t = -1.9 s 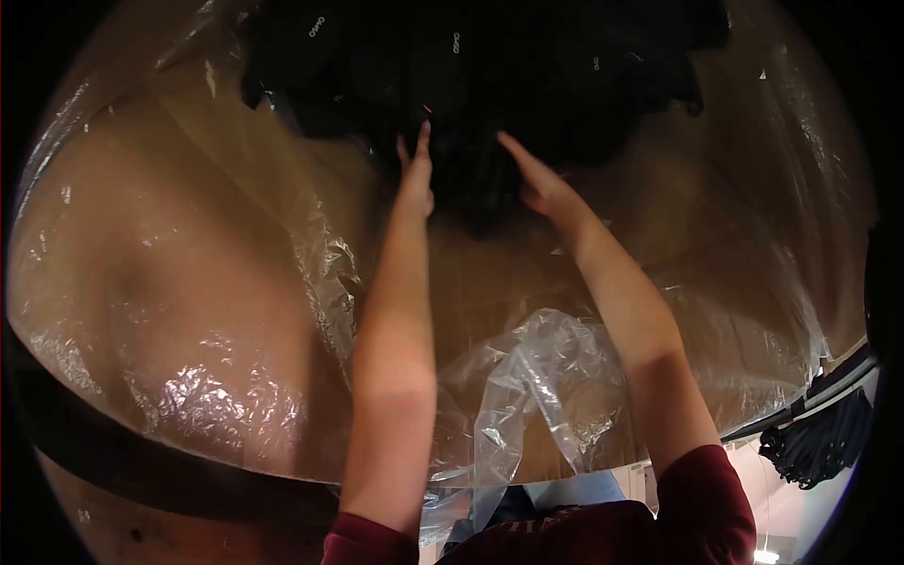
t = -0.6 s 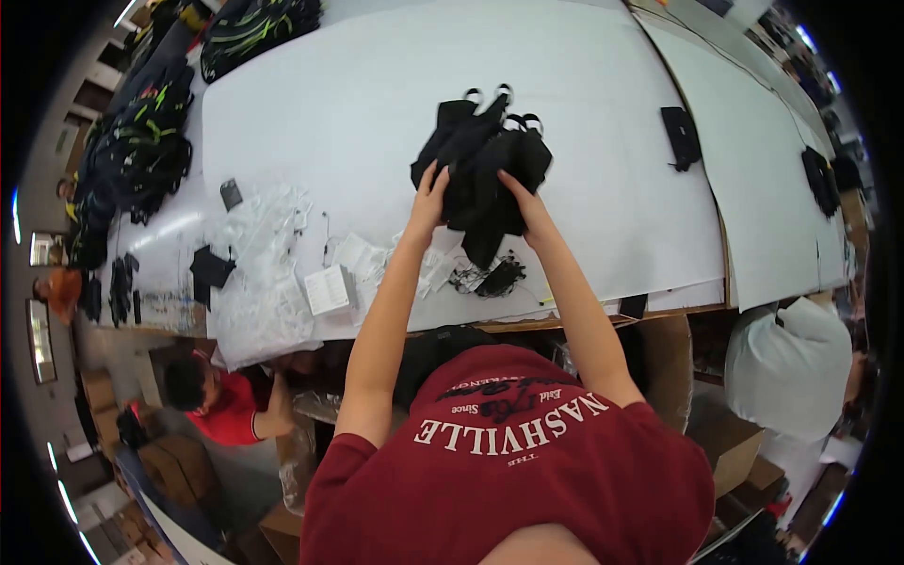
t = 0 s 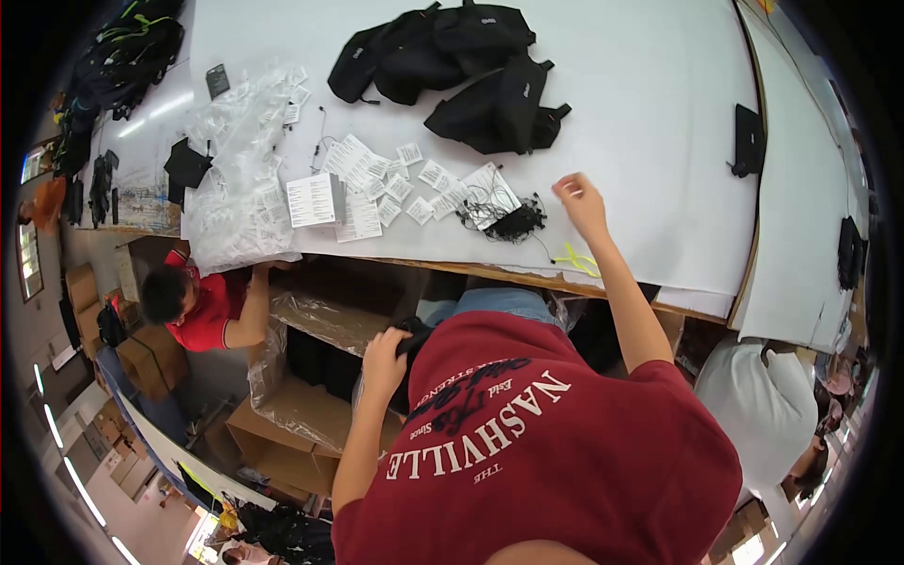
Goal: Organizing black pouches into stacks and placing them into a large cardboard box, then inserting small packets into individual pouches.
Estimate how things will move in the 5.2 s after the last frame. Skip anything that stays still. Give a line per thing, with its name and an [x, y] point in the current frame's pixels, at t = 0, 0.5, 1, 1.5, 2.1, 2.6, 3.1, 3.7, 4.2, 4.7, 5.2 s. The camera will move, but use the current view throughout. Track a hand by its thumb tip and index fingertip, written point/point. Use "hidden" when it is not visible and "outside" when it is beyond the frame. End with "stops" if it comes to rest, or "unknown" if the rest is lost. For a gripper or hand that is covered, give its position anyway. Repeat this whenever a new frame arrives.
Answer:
black zippered pouch: [520, 102] [520, 102] [520, 102] [520, 102] [520, 102] [520, 102] [520, 102] [520, 102] [516, 91] [395, 110] [422, 120]
black and white hang tag: hidden hidden [312, 198] [317, 192] [332, 207] [405, 238] [389, 253] [429, 254] [471, 201] [509, 228] [511, 237]
black tag string: [545, 249] [545, 249] [542, 216] [538, 175] [559, 196] [454, 241] [414, 237] [438, 219] [486, 202] [509, 239] [525, 244]
left hand: [406, 352]/[410, 338] [398, 378]/[389, 374] [315, 200]/[295, 188] [314, 205]/[290, 203] [353, 213]/[335, 194] [417, 246]/[409, 232] [401, 251]/[401, 241] [429, 213]/[432, 211] [507, 123]/[491, 97] [427, 134]/[457, 110] [494, 176]/[514, 173]
right hand: [555, 182]/[565, 176] [554, 246]/[562, 245] [483, 180]/[490, 176] [542, 187]/[545, 189] [558, 203]/[566, 200] [477, 236]/[481, 233] [429, 242]/[435, 234] [447, 227]/[446, 229] [489, 204]/[484, 208] [509, 238]/[507, 240] [526, 241]/[523, 240]

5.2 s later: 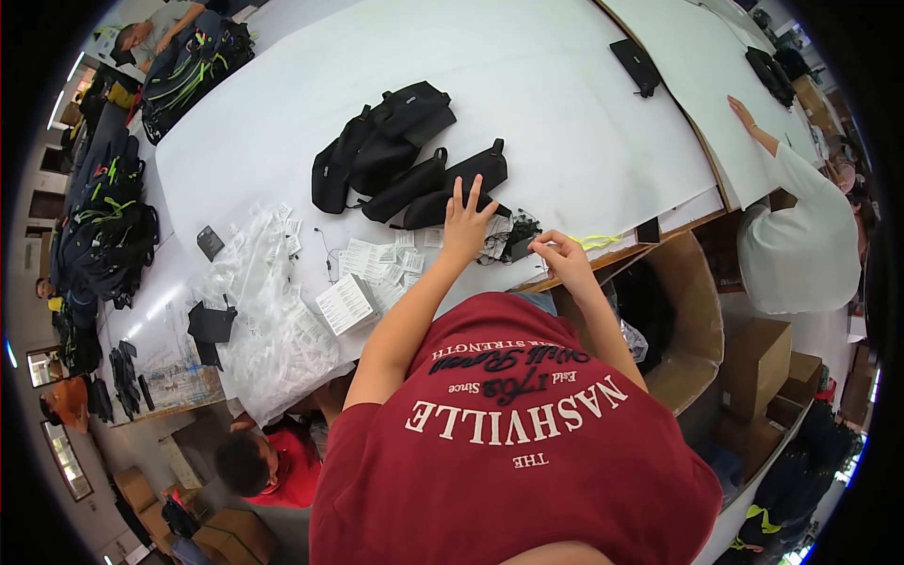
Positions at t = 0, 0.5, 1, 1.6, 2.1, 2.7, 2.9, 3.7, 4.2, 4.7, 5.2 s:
black zippered pouch: [449, 226] [459, 227] [437, 248] [440, 255] [442, 261] [444, 254] [449, 259] [448, 260] [450, 263] [451, 255] [440, 254]
black and white hang tag: [521, 249] [525, 254] [458, 293] hidden hidden [497, 295] [486, 303] [486, 310] [489, 316] [477, 286] [490, 289]
black tag string: [534, 243] [534, 249] [447, 278] [448, 270] [480, 256] [477, 272] [470, 276] [473, 289] [477, 299] [485, 270] [495, 261]
left hand: [480, 219]/[494, 206] [480, 237]/[470, 224] [440, 282]/[441, 278] [427, 274]/[424, 272] [482, 294]/[480, 267] [468, 280]/[466, 277] [463, 272]/[457, 261] [466, 301]/[465, 293] [469, 310]/[467, 303] [465, 274]/[463, 269] [486, 258]/[484, 254]
right hand: [534, 244]/[531, 246] [533, 249]/[533, 252] [455, 287]/[456, 280] [465, 273]/[466, 272] [487, 258]/[482, 258] [488, 273]/[486, 272] [481, 284]/[483, 291] [479, 288]/[481, 295] [482, 296]/[485, 303] [510, 251]/[512, 231] [502, 266]/[509, 264]

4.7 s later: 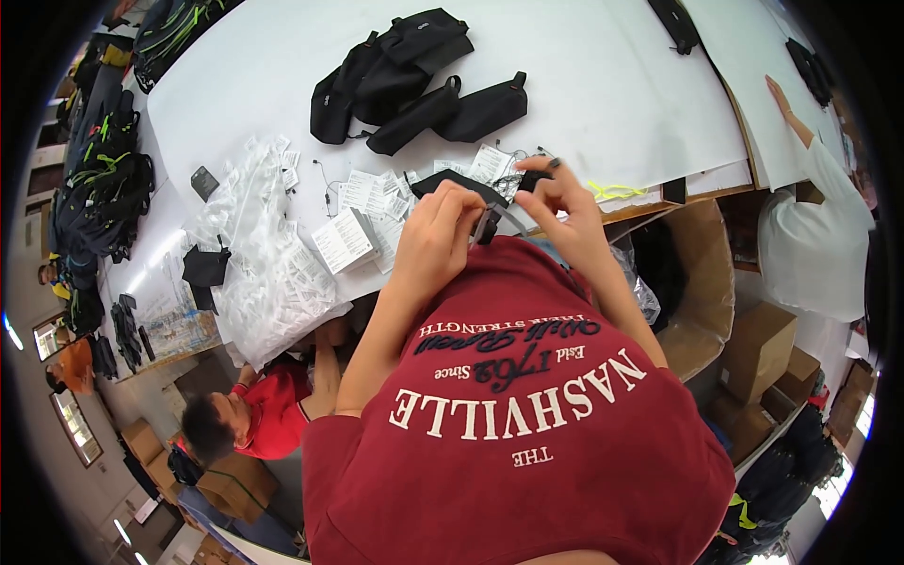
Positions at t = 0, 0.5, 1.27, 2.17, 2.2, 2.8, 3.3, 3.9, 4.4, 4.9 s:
black and white hang tag: [487, 226] [502, 230] [489, 235] [465, 201] [469, 197] [491, 226] [497, 229] [506, 246] [504, 247] [498, 263]
black and white paper card: [535, 179] [539, 176] [587, 184] hidden hidden hidden hidden hidden hidden hidden
black tag string: [497, 209] [509, 199] hidden [486, 192] [489, 192] [482, 213] [489, 212] [489, 224] [487, 230] [491, 248]
left hand: [474, 212]/[473, 206] [499, 196]/[497, 191] [472, 238]/[495, 226] [425, 194]/[430, 192] [411, 191]/[419, 189] [438, 202]/[449, 212] [471, 219]/[474, 223] [483, 234]/[478, 235] [482, 239]/[476, 237] [491, 251]/[479, 242]
right hand: [527, 189]/[530, 168] [517, 206]/[524, 204] [562, 205]/[566, 201] [505, 198]/[505, 188] [514, 192]/[513, 182] [512, 214]/[518, 209] [502, 212]/[502, 213] [497, 227]/[498, 230] [499, 232]/[504, 231] [496, 245]/[500, 250]

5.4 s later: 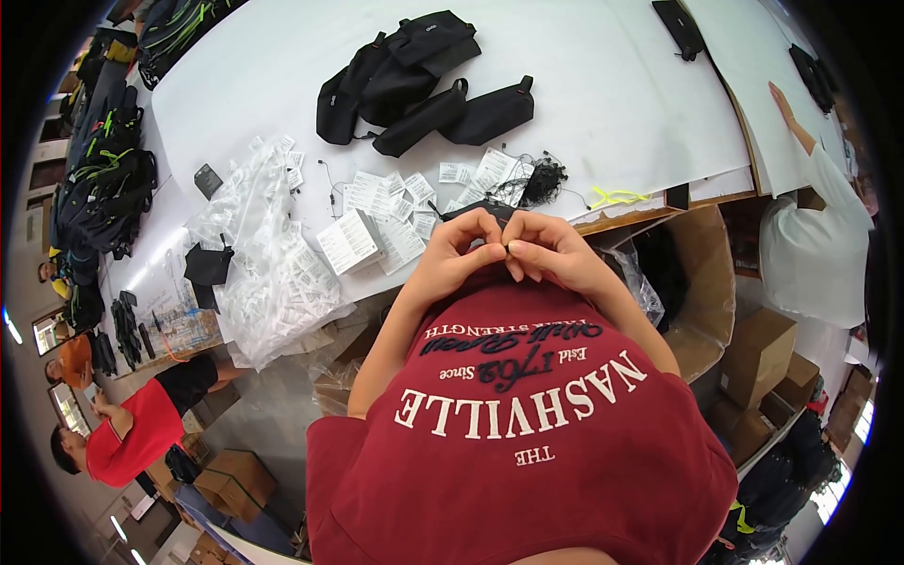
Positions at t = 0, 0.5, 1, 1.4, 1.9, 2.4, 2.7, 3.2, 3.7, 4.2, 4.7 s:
black zippered pouch: [477, 213] [484, 209] [524, 206] [499, 187] [477, 211] [456, 212] [433, 220] [461, 238] [465, 209] [493, 215] [493, 213]
black and white paper card: hidden hidden hidden hidden hidden [539, 200] [584, 173] [551, 85] [480, 140] hidden hidden
left hand: [501, 251]/[494, 248] [555, 270]/[534, 262] [510, 219]/[505, 202] [487, 204]/[479, 194] [467, 224]/[462, 215] [435, 224]/[425, 218] [410, 231]/[400, 226] [444, 277]/[438, 268] [447, 235]/[438, 221] [488, 239]/[484, 226] [408, 187]/[395, 174]
right hand: [512, 246]/[511, 256] [497, 222]/[497, 200] [528, 190]/[534, 188] [509, 164]/[519, 167] [487, 193]/[489, 196] [513, 218]/[518, 192] [577, 190]/[569, 160] [553, 85]/[541, 97] [467, 128]/[519, 140] [499, 221]/[520, 213] [521, 233]/[524, 227]

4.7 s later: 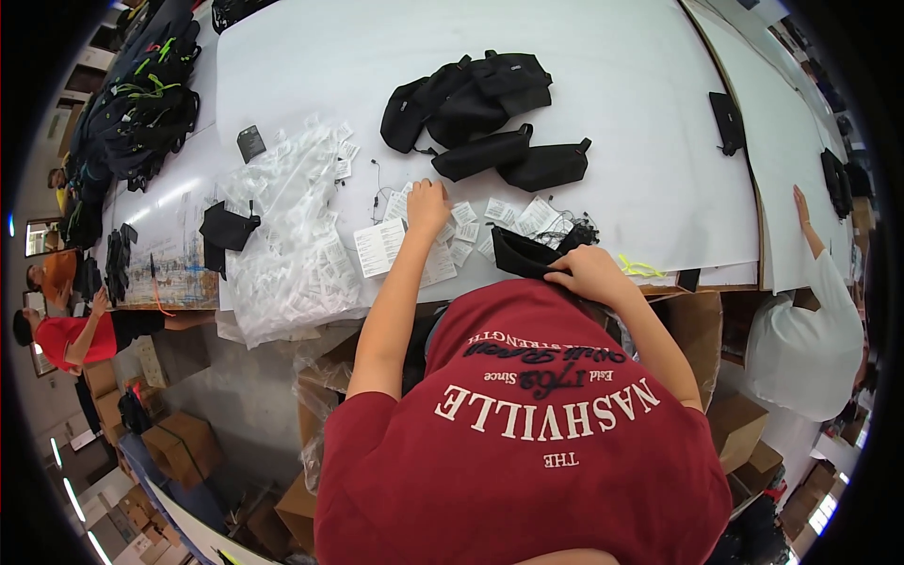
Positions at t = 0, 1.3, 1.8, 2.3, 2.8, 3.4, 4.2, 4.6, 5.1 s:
black zippered pouch: [530, 256] [495, 200] [496, 196] [494, 183] [513, 205] [532, 215] [474, 218] [435, 319] [544, 249]
left hand: [449, 207]/[440, 191] [449, 188]/[460, 178] [437, 183]/[450, 172] [440, 171]/[439, 156] [465, 186]/[469, 176] [469, 180]/[478, 172] [434, 189]/[458, 182] [464, 254]/[464, 222] [427, 219]/[429, 196]
right hand: [551, 280]/[553, 275] [492, 240]/[494, 223] [510, 216]/[504, 208] [511, 241]/[514, 218] [542, 214]/[518, 188] [516, 224]/[523, 215] [527, 235]/[496, 200] [568, 229]/[563, 210] [579, 237]/[566, 205]

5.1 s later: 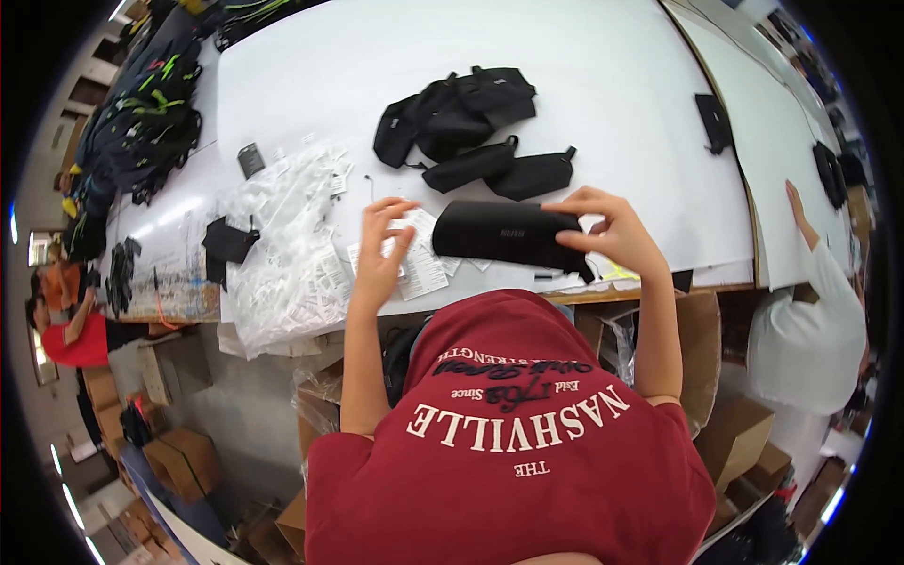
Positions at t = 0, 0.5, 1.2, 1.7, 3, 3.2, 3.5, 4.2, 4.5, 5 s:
black zippered pouch: [508, 234] [621, 176] stops
white printed hang tags: [367, 258] [372, 258] [369, 261] [368, 258] [491, 251] [497, 255] [484, 259] [500, 260] stops
black tag string: hidden hidden hidden [526, 242] [509, 241] [514, 235] [504, 240] [507, 236] stops
left hand: [416, 229]/[417, 207] [375, 261]/[334, 252] [361, 267]/[337, 263] [362, 258]/[347, 252] [502, 262]/[495, 232] [498, 260]/[493, 231] [488, 253]/[487, 241] [495, 258]/[490, 229] [494, 262]/[480, 237] [523, 288]/[479, 234]
right hand: [563, 239]/[548, 209] [611, 226]/[614, 206] [535, 247]/[540, 243] [531, 240]/[534, 239] [515, 247]/[529, 229] [516, 245]/[533, 226] [508, 251]/[523, 232] [512, 248]/[525, 231] [511, 251]/[525, 232] [519, 243]/[534, 227]

